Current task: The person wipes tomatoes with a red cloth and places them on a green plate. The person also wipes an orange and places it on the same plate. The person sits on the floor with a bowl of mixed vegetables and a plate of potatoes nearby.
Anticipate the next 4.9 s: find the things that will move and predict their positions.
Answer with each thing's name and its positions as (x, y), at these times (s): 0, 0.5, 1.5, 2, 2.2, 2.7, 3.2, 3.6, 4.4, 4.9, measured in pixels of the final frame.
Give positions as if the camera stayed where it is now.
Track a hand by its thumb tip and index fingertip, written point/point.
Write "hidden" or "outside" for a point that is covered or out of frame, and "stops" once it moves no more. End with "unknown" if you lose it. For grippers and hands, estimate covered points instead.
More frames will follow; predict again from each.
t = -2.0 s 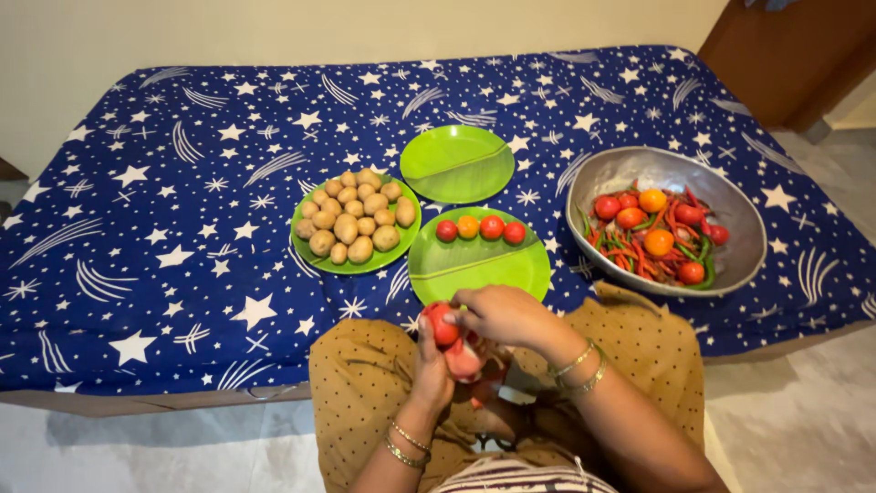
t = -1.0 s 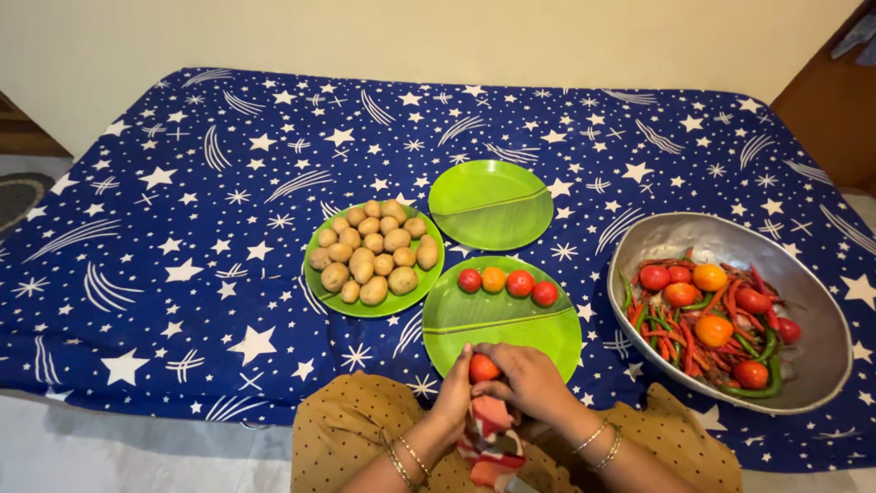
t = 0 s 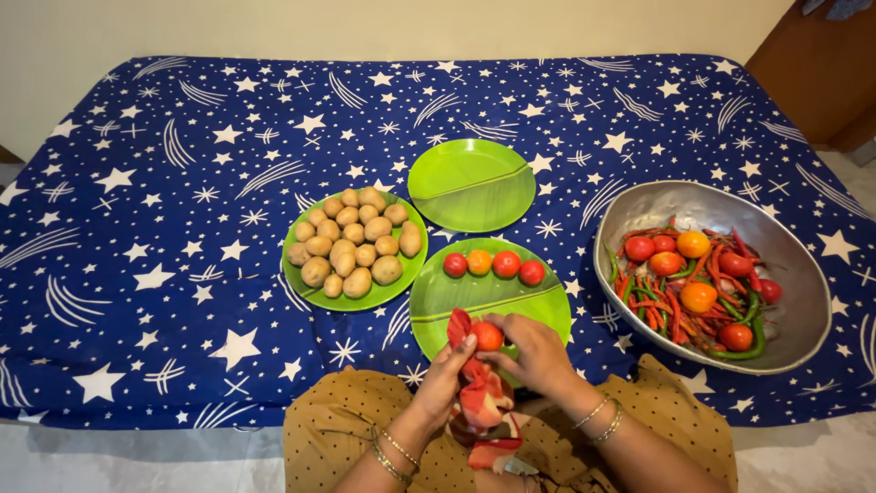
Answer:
red patterned cloth: (480, 397) (471, 385) (477, 398) (478, 396) (479, 396) (477, 399) (479, 388) (512, 397) (498, 377) (496, 379)
red tomato: (486, 337) (490, 350) (476, 348) (487, 341) (486, 339) (477, 351) (500, 337) (554, 298) (550, 290) (545, 293)
left hand: (470, 337)/(490, 341) (446, 330)/(465, 325) (475, 345)/(485, 320) (470, 339)/(483, 322) (469, 339)/(481, 322) (469, 339)/(480, 323) (467, 339)/(469, 328) (498, 355)/(519, 357) (473, 338)/(500, 339) (467, 338)/(494, 339)
right hand: (480, 358)/(488, 317) (484, 373)/(493, 334) (484, 366)/(484, 325) (490, 359)/(487, 324) (490, 357)/(489, 324) (478, 373)/(470, 327) (491, 357)/(501, 323) (539, 311)/(560, 282) (536, 307)/(557, 274) (625, 271)/(646, 253)

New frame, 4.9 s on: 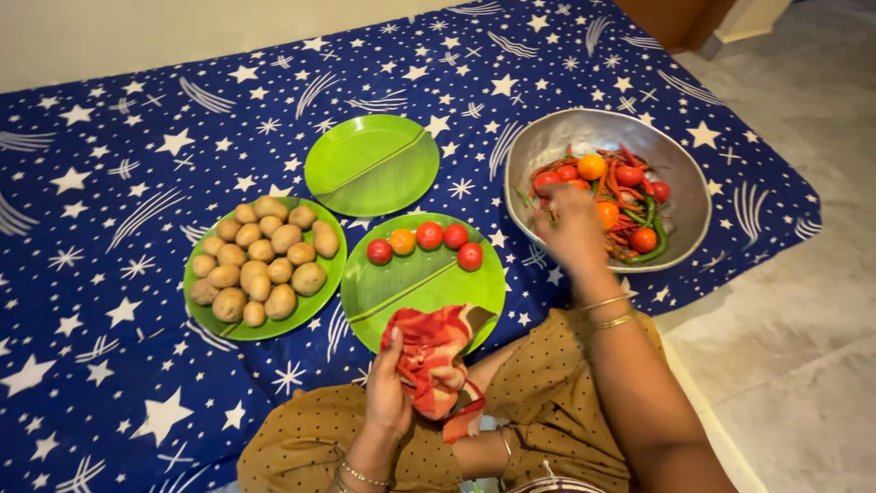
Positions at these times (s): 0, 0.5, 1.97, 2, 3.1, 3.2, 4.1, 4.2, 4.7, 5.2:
red patterned cloth: (435, 362) (436, 362) outside outside (419, 438) (409, 420) (389, 365) (394, 361) (409, 385) (411, 391)
red tomato: (643, 240) hidden outside outside outside (442, 472) (383, 352) (385, 344) (385, 356) (383, 357)
left hand: (396, 331)/(424, 322) (396, 333)/(423, 323) outside outside (392, 447)/(432, 411) (379, 425)/(414, 389) (349, 341)/(378, 313) (366, 345)/(374, 310) (367, 340)/(389, 325) (353, 341)/(389, 328)
right hand: (530, 217)/(543, 194) (614, 227)/(632, 231) (648, 446)/(654, 391) (654, 476)/(656, 417) outside/(427, 469) (439, 466)/(404, 437) (393, 369)/(383, 328) (391, 362)/(389, 325) (398, 372)/(373, 338) (396, 379)/(376, 337)

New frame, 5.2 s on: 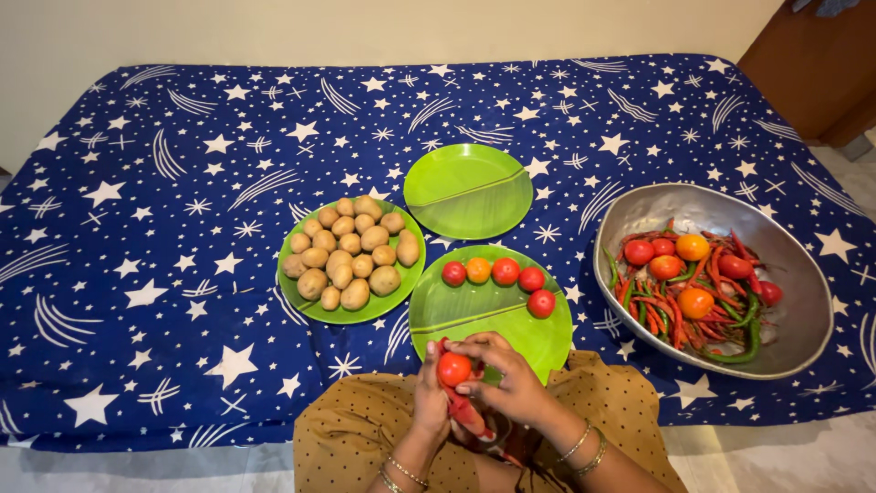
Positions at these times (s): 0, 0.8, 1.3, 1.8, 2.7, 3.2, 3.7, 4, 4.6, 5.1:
red patterned cloth: (465, 409) (472, 416) (469, 420) (474, 417) (481, 449) (466, 393) (463, 388) (465, 405) (487, 478) (503, 470)
left hand: (424, 345)/(457, 343) (429, 358)/(463, 350) (429, 356)/(460, 354) (435, 357)/(468, 348) (442, 359)/(472, 345) (430, 350)/(469, 339) (424, 341)/(457, 323) (437, 343)/(462, 334) (453, 385)/(483, 406) (477, 414)/(517, 433)
right hand: (461, 392)/(451, 348) (464, 395)/(453, 351) (465, 395)/(454, 360) (468, 374)/(456, 358) (470, 425)/(454, 395) (476, 397)/(454, 366) (475, 375)/(452, 350) (467, 381)/(448, 361) (490, 468)/(466, 439) outside

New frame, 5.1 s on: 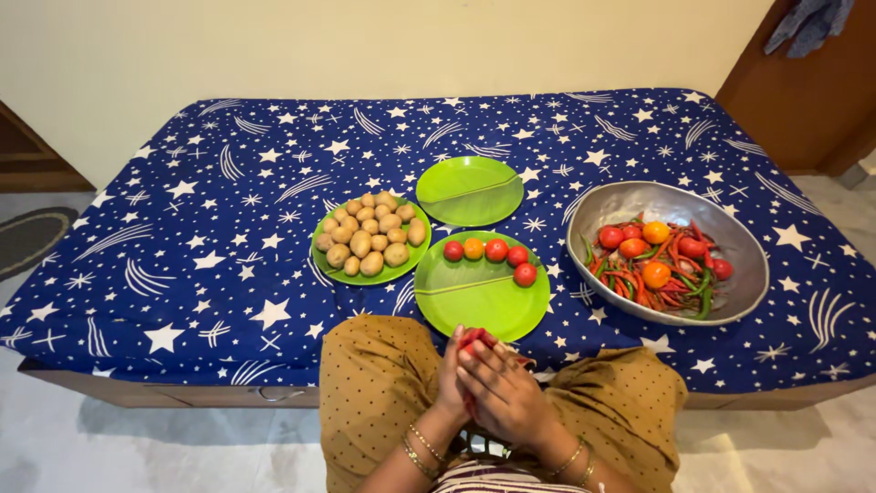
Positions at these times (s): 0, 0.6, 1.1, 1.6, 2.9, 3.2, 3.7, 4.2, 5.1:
red patterned cloth: (471, 359) (472, 357) (484, 329) (466, 335) (467, 353) (468, 354) (483, 344) stops
red tomato: hidden hidden hidden hidden hidden (471, 326) (517, 297) stops
left hand: (456, 328)/(487, 343) (459, 327)/(472, 310) (480, 307)/(470, 281) (447, 287)/(475, 297) (442, 287)/(464, 301) (453, 286)/(467, 299) (478, 295)/(490, 307) (472, 294)/(485, 304) (478, 299)/(488, 307)
right hand: (473, 393)/(460, 367) (483, 356)/(474, 326) (485, 315)/(484, 289) (470, 319)/(459, 288) (468, 319)/(454, 290) (471, 313)/(469, 283) (511, 292)/(517, 268) (519, 295)/(523, 270) (629, 281)/(667, 265)

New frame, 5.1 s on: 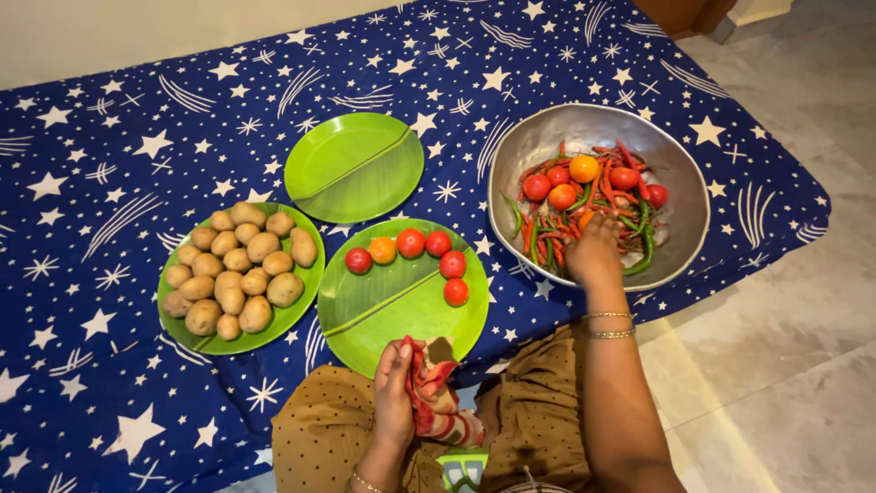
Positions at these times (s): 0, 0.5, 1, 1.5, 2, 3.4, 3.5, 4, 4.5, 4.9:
red patterned cloth: (435, 397) (436, 396) (421, 389) (394, 392) (407, 410) (393, 406) (394, 408) (410, 402) (401, 413) (406, 398)
orange tomato: (587, 222) (581, 235) (575, 223) (385, 360) (387, 366) (371, 384) (375, 383) (404, 334) (386, 384) (399, 338)
left hand: (406, 346)/(421, 349) (406, 348)/(421, 350) (404, 347)/(395, 331) (344, 358)/(368, 323) (368, 347)/(388, 337) (331, 362)/(364, 340) (332, 361)/(366, 333) (367, 366)/(384, 319) (335, 360)/(366, 316) (356, 361)/(384, 317)
right hand: (568, 237)/(603, 208) (583, 243)/(593, 228) (554, 223)/(586, 206) (403, 379)/(385, 349) (394, 384)/(382, 348) (390, 404)/(385, 373) (392, 404)/(383, 363) (411, 353)/(414, 314) (392, 411)/(387, 361) (403, 360)/(406, 319)

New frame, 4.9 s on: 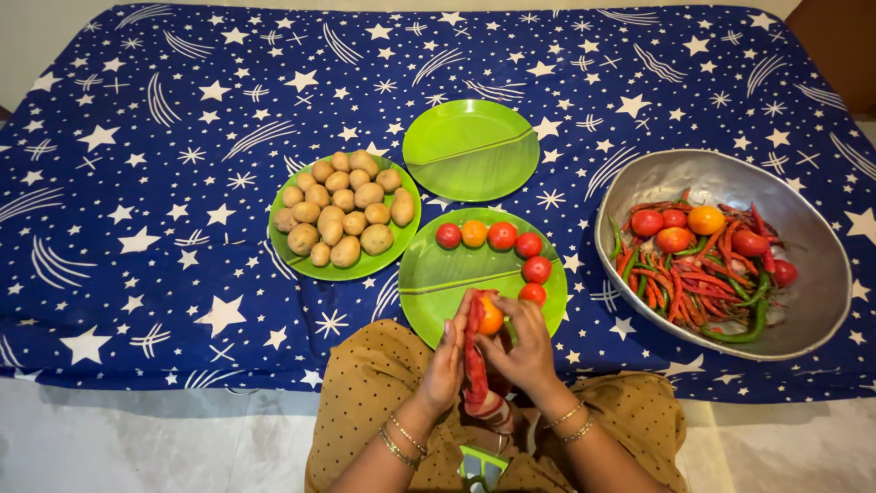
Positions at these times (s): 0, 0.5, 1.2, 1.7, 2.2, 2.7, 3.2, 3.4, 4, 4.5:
red patterned cloth: (476, 371) (470, 371) (473, 376) (465, 386) (466, 387) (465, 385) (468, 387) (471, 387) (485, 399) (479, 395)
orange tomato: (487, 315) (478, 326) (488, 310) (464, 353) (462, 331) (450, 335) (469, 329) (470, 324) (485, 347) (480, 333)
left hand: (445, 320)/(476, 291) (433, 312)/(468, 282) (451, 319)/(473, 295) (430, 314)/(459, 285) (468, 321)/(465, 307) (450, 324)/(446, 311) (471, 326)/(474, 306) (474, 327)/(472, 300) (480, 332)/(491, 337) (455, 320)/(475, 323)
right hand: (479, 337)/(498, 300) (469, 350)/(486, 308) (483, 331)/(497, 296) (458, 376)/(469, 333) (463, 357)/(481, 304) (460, 361)/(469, 309) (473, 348)/(476, 307) (478, 340)/(479, 304) (493, 337)/(490, 321) (480, 345)/(481, 314)

